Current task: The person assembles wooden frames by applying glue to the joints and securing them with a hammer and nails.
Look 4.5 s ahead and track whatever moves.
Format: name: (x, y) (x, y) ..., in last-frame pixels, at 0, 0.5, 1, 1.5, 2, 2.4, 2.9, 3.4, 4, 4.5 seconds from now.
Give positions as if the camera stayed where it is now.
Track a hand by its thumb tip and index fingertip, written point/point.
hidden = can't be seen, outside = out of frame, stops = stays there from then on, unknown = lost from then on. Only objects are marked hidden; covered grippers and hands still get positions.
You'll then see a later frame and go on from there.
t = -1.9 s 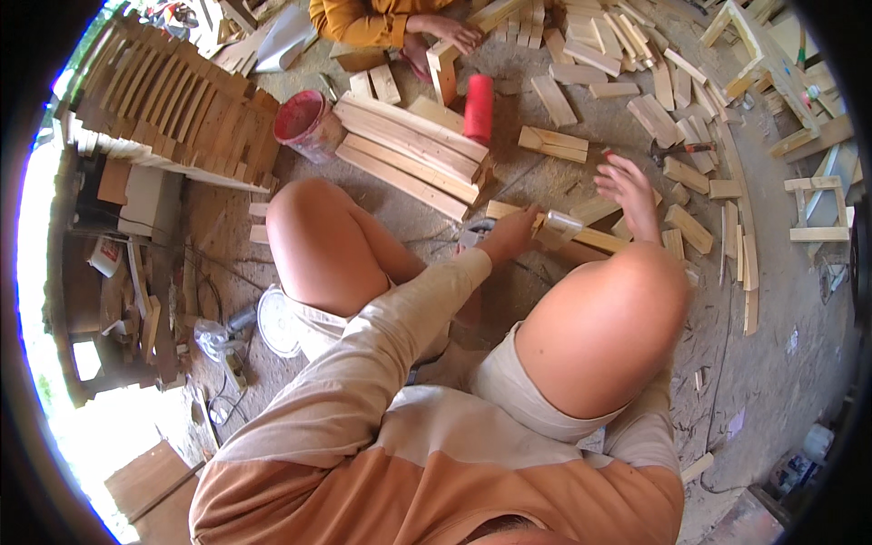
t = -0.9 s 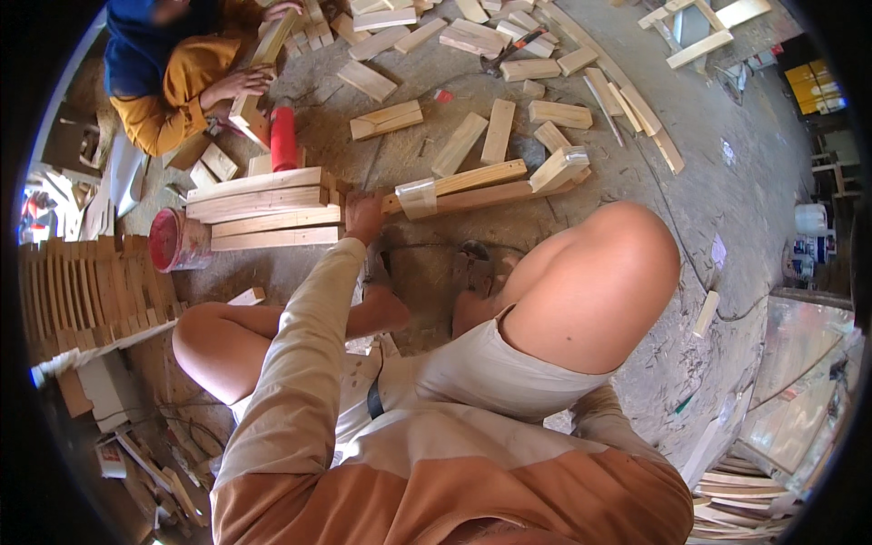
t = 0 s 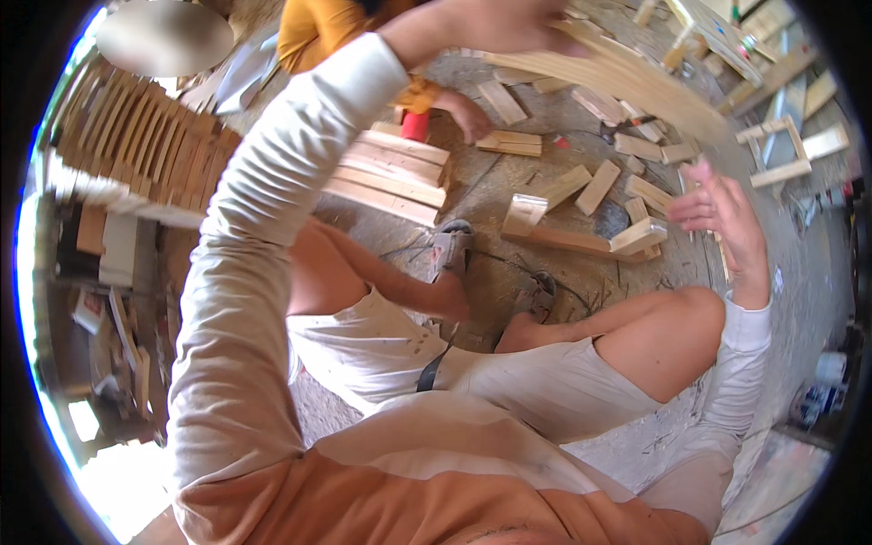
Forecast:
long wooden plank with drilled holes: (613, 79) (708, 190) (759, 191) (620, 200) (617, 189) (622, 176) (621, 193) (613, 200) stops
left hand: (590, 61)/(558, 38) (677, 239)/(676, 218) (561, 229)/(555, 212) (497, 213)/(486, 207) (495, 225)/(484, 215) (511, 206)/(497, 203) (521, 204)/(509, 199) stops
right hand: (721, 166)/(698, 180) (741, 182)/(723, 178) (750, 187)/(752, 178) (638, 215)/(636, 181) (630, 195)/(616, 165) (622, 186)/(602, 155) (634, 199)/(620, 170) (630, 211)/(622, 183) stops

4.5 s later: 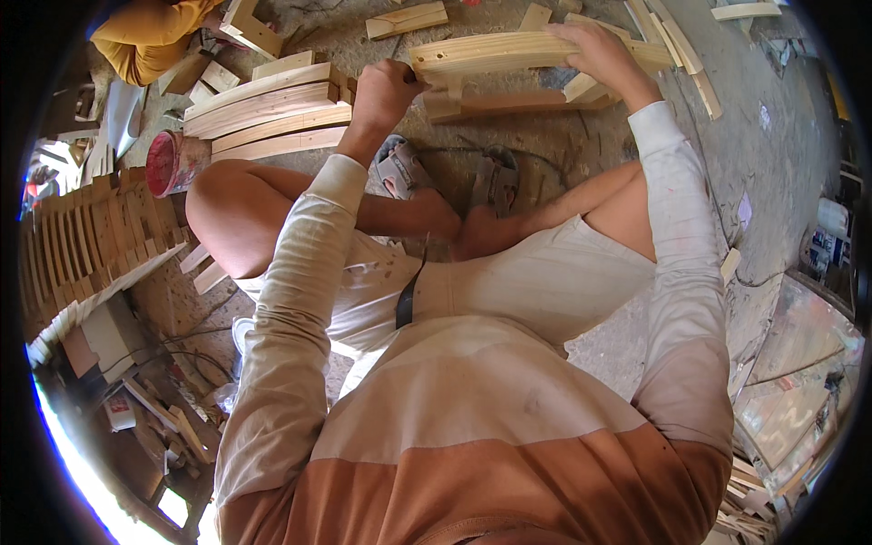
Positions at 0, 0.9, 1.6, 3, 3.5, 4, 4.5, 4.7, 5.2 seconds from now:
pair of steel nails: hidden hidden hidden hidden (729, 92) (434, 12) (429, 35) (428, 46) (420, 48)
left hand: (424, 85)/(411, 84) (405, 116)/(394, 79) (428, 90)/(422, 66) (408, 87)/(402, 66) (426, 86)/(424, 60) (435, 89)/(421, 65) stops
right hand: (572, 56)/(550, 27) (545, 63)/(550, 24) (619, 18)/outside (599, 152)/(600, 145) (726, 94)/(723, 89) (434, 18)/(445, 19) (429, 38)/(440, 39) (430, 50)/(440, 49) (477, 43)/(485, 44)

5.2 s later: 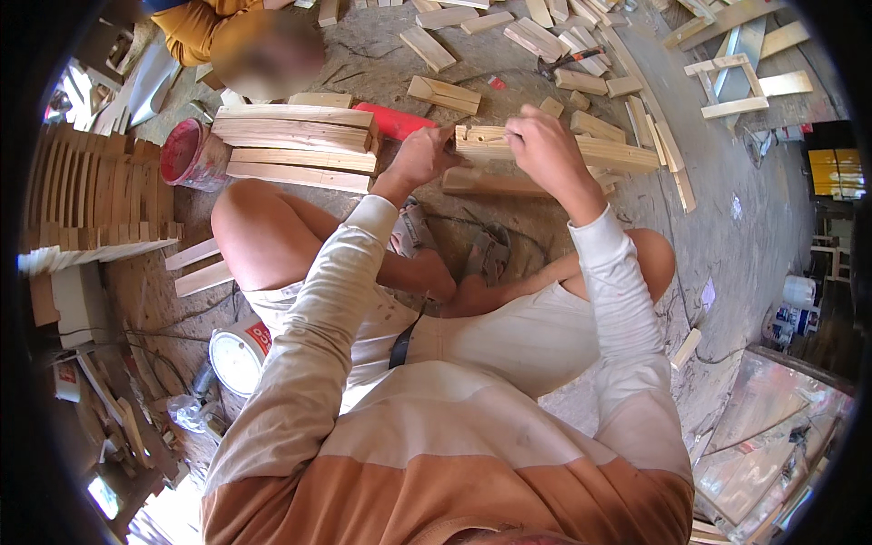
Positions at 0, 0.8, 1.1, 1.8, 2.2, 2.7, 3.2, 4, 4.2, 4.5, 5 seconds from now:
long wooden plank with drilled holes: (564, 147) (559, 150) (548, 147) (550, 146) (550, 150) (552, 149) (550, 148) (547, 146) (553, 147) (536, 129) (537, 132)
left hand: (468, 163)/(455, 138) (465, 163)/(452, 139) (458, 162)/(445, 143) (450, 160)/(449, 139) (454, 161)/(456, 136) (451, 160)/(453, 133) (451, 163)/(448, 136) (453, 160)/(455, 131) (456, 157)/(458, 136) (433, 148)/(429, 139) (428, 155)/(430, 138)
right hand: (513, 134)/(519, 136) (514, 124)/(506, 92) (608, 122)/(609, 98) (641, 152)/(635, 153) (644, 159)/(639, 158) (644, 159)/(640, 155) (644, 159)/(640, 155) (645, 157)/(639, 153) (649, 162)/(642, 157) (604, 230)/(603, 242) (488, 334)/(496, 334)

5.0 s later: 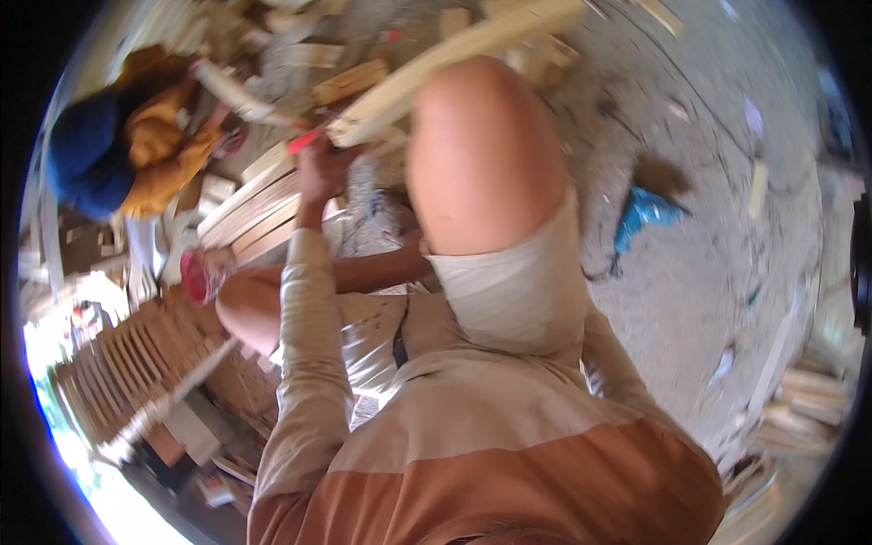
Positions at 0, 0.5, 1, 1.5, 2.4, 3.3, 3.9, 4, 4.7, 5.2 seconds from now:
long wooden plank with drilled holes: (443, 57) (457, 65) (455, 68) (451, 70) (458, 66) stops
steel claw hammer with black grip: hidden (687, 182) (364, 56) (374, 81) (438, 82) (446, 102) (450, 99) (448, 99) (458, 42) (553, 19)
left hand: (356, 152)/(349, 136) (378, 140)/(366, 118) (383, 145)/(365, 118) (384, 142)/(367, 125) (382, 141)/(363, 120) (407, 129)/(377, 116) (406, 126)/(384, 115) stops
right hand: (539, 268)/(550, 263) (678, 164)/(678, 154) (409, 133)/(429, 115) (400, 148)/(419, 133) (460, 132)/(487, 126) (468, 143)/(488, 133) (471, 143)/(493, 132) (471, 143)/(491, 130) (471, 82)/(499, 85) (565, 34)/(578, 34)

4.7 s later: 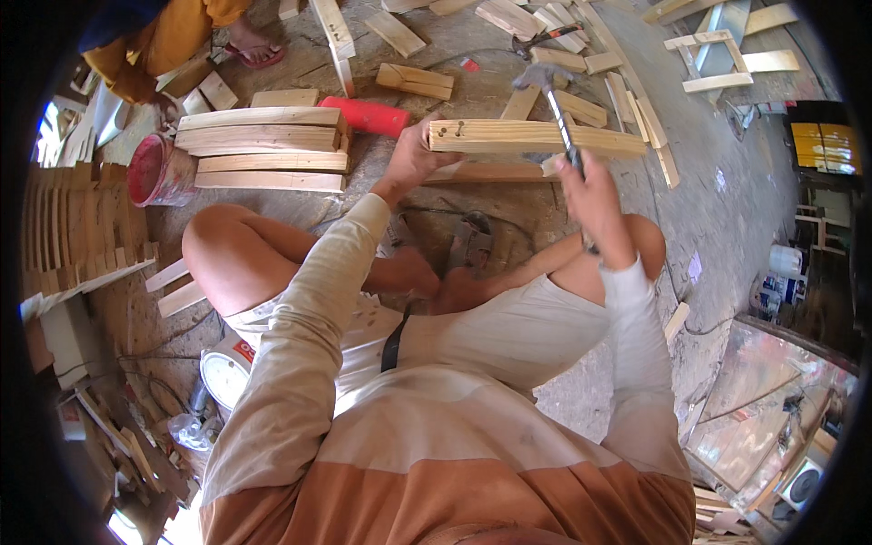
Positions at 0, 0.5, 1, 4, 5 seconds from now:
steel claw hammer with black grip: (561, 125) (623, 148) (629, 145) hidden (705, 180)
left hand: (464, 155)/(454, 135) (465, 156)/(456, 134) (463, 155)/(455, 134) (463, 157)/(455, 136) (422, 165)/(426, 128)
right hand: (554, 161)/(566, 174) (626, 164)/(630, 167) (639, 165)/(638, 157) unknown

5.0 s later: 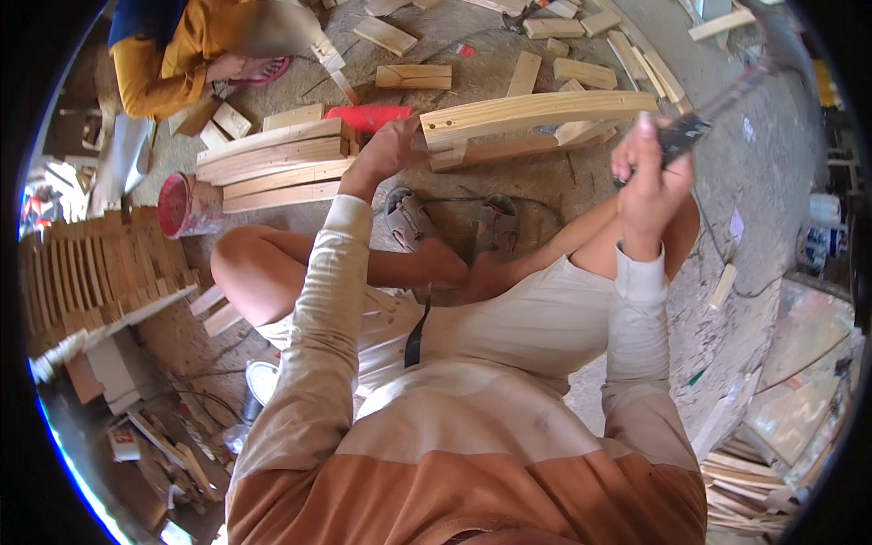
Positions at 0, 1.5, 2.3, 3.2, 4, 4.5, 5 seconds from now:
long wooden plank with drilled holes: (540, 110) (483, 115) (484, 116) (504, 110) (489, 110) (470, 113) (458, 108)
steel claw hammer with black grip: (708, 116) (692, 139) (732, 153) (616, 264) stops
left hand: (429, 156)/(426, 120) (554, 132)/(551, 97) (553, 126)/(551, 100) (541, 133)/(541, 103) (554, 103)/(564, 78) (550, 137)/(550, 88) (544, 128)/(532, 101)
right hand: (648, 123)/(644, 135) (675, 147)/(664, 162) (705, 158)/(697, 164) (570, 199)/(574, 193) (621, 119)/(622, 120) (605, 100)/(606, 102) (563, 84)/(562, 83)

